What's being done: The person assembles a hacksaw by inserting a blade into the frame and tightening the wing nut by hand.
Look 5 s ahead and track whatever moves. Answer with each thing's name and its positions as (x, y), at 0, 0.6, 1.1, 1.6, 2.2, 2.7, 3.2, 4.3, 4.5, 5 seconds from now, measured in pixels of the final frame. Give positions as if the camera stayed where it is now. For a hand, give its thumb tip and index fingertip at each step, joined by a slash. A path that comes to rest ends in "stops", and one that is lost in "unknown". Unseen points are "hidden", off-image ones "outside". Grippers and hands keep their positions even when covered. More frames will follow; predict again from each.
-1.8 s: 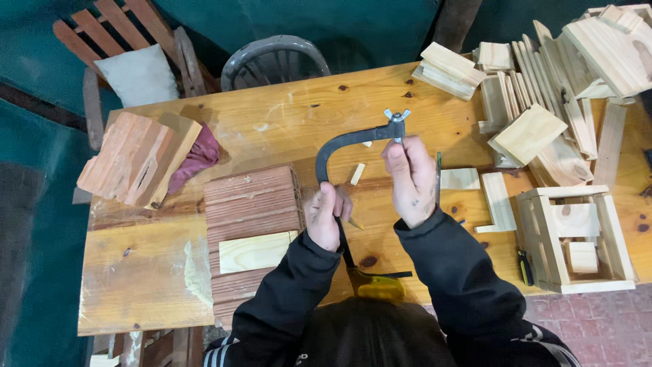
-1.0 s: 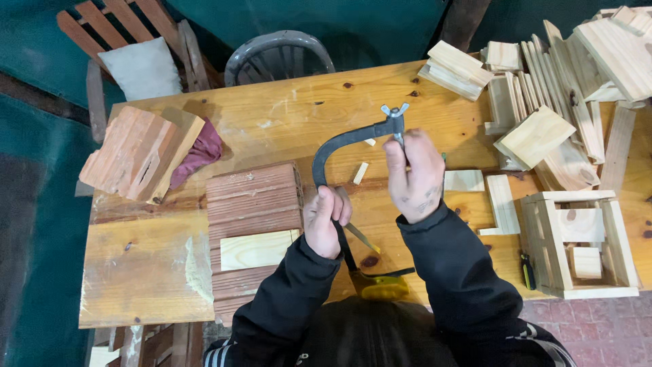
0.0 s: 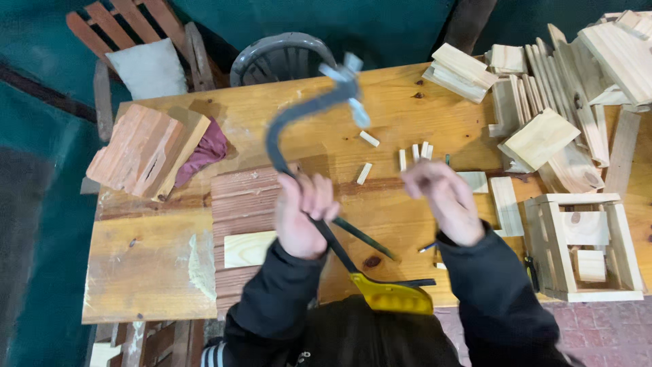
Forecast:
hacksaw frame with yellow handle: (311, 212) (269, 191) (279, 198) (321, 221) (349, 245) (348, 249) (348, 257) (350, 269) (349, 266) (345, 259)
green and yellow hacksaw blade: (344, 224) (319, 195) (329, 203) (347, 226) (372, 254) (362, 253) (322, 196) (401, 227) (418, 244) (397, 244)
left hand: (279, 175)/(306, 209) (200, 145)/(238, 178) (220, 150)/(251, 178) (281, 181)/(307, 209) (330, 218)/(347, 245) (332, 222)/(347, 244) (393, 221)/(383, 206) (378, 220)/(382, 219) (382, 223)/(379, 216) (371, 208)/(371, 215)
right hand: (447, 179)/(405, 179) (428, 269)/(423, 237) (432, 264)/(418, 258) (413, 247)/(407, 241) (428, 187)/(416, 190) (400, 210)/(391, 221) (386, 228)/(379, 235) (406, 219)/(394, 216) (417, 236)/(407, 240) (398, 246)/(388, 244)

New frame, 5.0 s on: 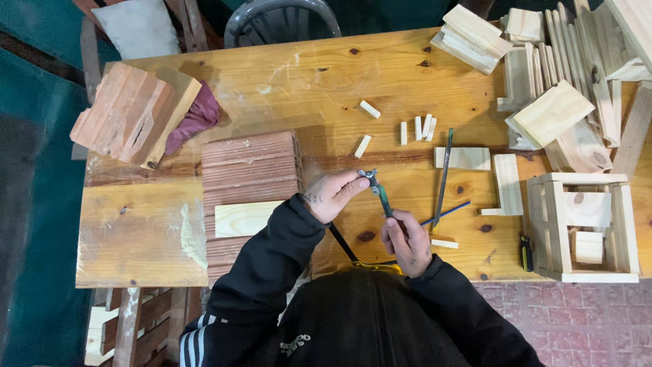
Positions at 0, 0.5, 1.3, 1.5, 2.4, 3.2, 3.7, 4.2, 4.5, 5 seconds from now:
left hand: (365, 181)/(365, 188) (368, 180)/(369, 184) (372, 181)/(372, 179) (379, 196)/(368, 188) (365, 185)/(356, 180) (368, 193)/(356, 190) (367, 191)/(359, 186) (369, 193)/(361, 184) (375, 197)/(363, 191) (379, 206)/(365, 197)
right hand: (393, 221)/(383, 219) (397, 226)/(388, 226) (390, 216)/(381, 219) (385, 214)/(378, 221) (407, 246)/(409, 245) (404, 260)/(399, 261) (398, 265)/(396, 257) (391, 262)/(396, 261) (394, 263)/(400, 263) (395, 272)/(401, 263)

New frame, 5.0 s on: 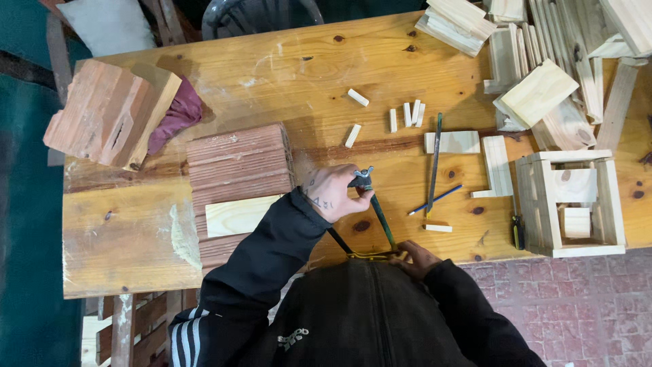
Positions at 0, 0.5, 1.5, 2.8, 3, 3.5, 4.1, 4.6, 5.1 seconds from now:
green and yellow hacksaw blade: (382, 219) (383, 224) (387, 229) (386, 231) stops
left hand: (372, 195)/(357, 187) (366, 196)/(359, 190) (377, 205)/(365, 199) (376, 206)/(364, 201) (374, 201)/(359, 200) (382, 205)/(373, 200) (380, 198)/(360, 202) (380, 197)/(361, 200) (385, 203)/(367, 199)
right hand: (390, 259)/(396, 250) (363, 173)/(359, 162) (378, 192)/(371, 182) (379, 205)/(378, 192) (366, 201)/(367, 188) (376, 194)/(366, 181) (383, 208)/(374, 192) (350, 187)/(383, 188) (379, 209)/(364, 195)

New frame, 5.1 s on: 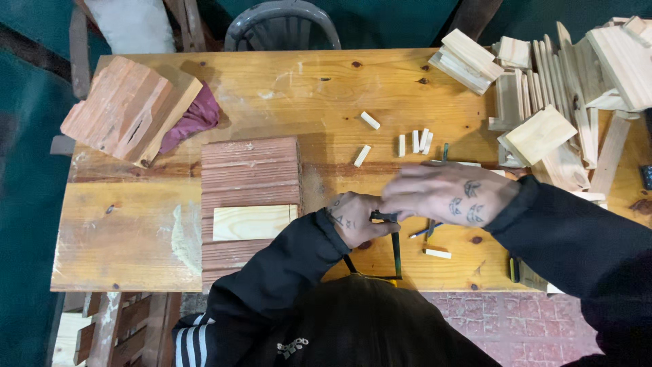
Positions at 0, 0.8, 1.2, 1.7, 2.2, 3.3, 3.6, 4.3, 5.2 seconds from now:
hacksaw frame with yellow handle: (347, 260) (351, 268) (347, 262) (350, 262) (346, 240) (345, 238) stops
left hand: (400, 222)/(382, 217) (403, 245)/(384, 232) (406, 234)/(386, 225) (393, 232)/(374, 206) (400, 221)/(395, 221) (400, 217)/(400, 225) (399, 219)/(401, 229) (403, 228)/(403, 241) (402, 225)/(405, 229)
right hand: (398, 227)/(385, 211) (394, 232)/(374, 219) (399, 236)/(397, 215) (382, 209)/(402, 203) (382, 207)/(405, 202) (384, 199)/(402, 206) (386, 202)/(409, 210) (402, 231)/(384, 208) (390, 206)/(411, 214)

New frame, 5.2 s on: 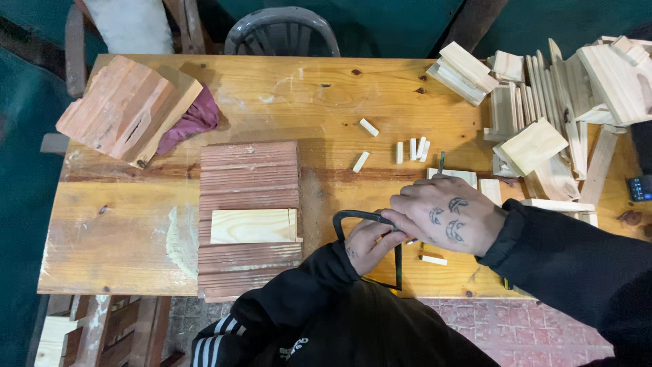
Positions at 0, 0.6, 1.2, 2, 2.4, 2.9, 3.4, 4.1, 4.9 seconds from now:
hacksaw frame with yellow handle: (344, 243) (353, 265) (353, 269) (353, 271) (355, 272) (358, 275) (350, 266) (355, 264) (324, 215)
green and yellow hacksaw blade: (398, 262) (402, 246) (399, 254) (400, 266) (401, 272) (399, 263) (395, 249) (397, 247) (369, 197)
left hand: (403, 233)/(406, 237) (395, 218)/(381, 216) (401, 225)/(381, 220) (408, 243)/(387, 235) (407, 260)/(389, 248) (402, 237)/(373, 242) (385, 221)/(380, 212) (395, 215)/(398, 222) (317, 136)/(320, 153)
right hand: (393, 214)/(413, 222) (395, 205)/(419, 215) (393, 206)/(410, 218) (416, 220)/(385, 224) (401, 226)/(387, 228) (375, 235)/(392, 227) (390, 230)/(389, 227) (399, 229)/(386, 242) (433, 272)/(433, 263)

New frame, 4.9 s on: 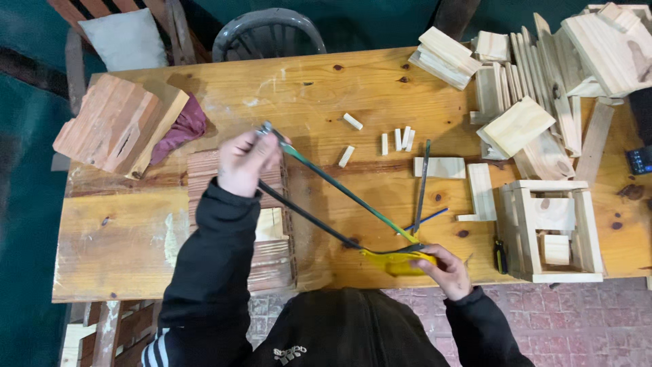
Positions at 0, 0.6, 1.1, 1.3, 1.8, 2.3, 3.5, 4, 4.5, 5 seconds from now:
hacksaw frame with yellow handle: (301, 211) (289, 227) (263, 223) (277, 228) (310, 233) (300, 224) (300, 225) (297, 226) stops
green and yellow hacksaw blade: (344, 191) (333, 184) (304, 193) (323, 206) (357, 224) (347, 215) stops
left hand: (276, 135)/(283, 151) (249, 137)/(238, 154) (224, 154)/(218, 174) (277, 164)/(265, 175) (354, 189)/(341, 190) (352, 179)/(339, 189) (350, 181)/(337, 197) (345, 189)/(341, 197) (333, 188)/(332, 199) (335, 189)/(336, 197)
right hand: (419, 261)/(420, 251) (465, 275)/(451, 255) (394, 263)/(397, 250) (374, 261)/(376, 252) (363, 269)/(366, 269) (347, 168)/(350, 161) (338, 167)/(336, 164) (344, 172)/(341, 183) (329, 176)/(331, 170) (350, 164)/(342, 189)

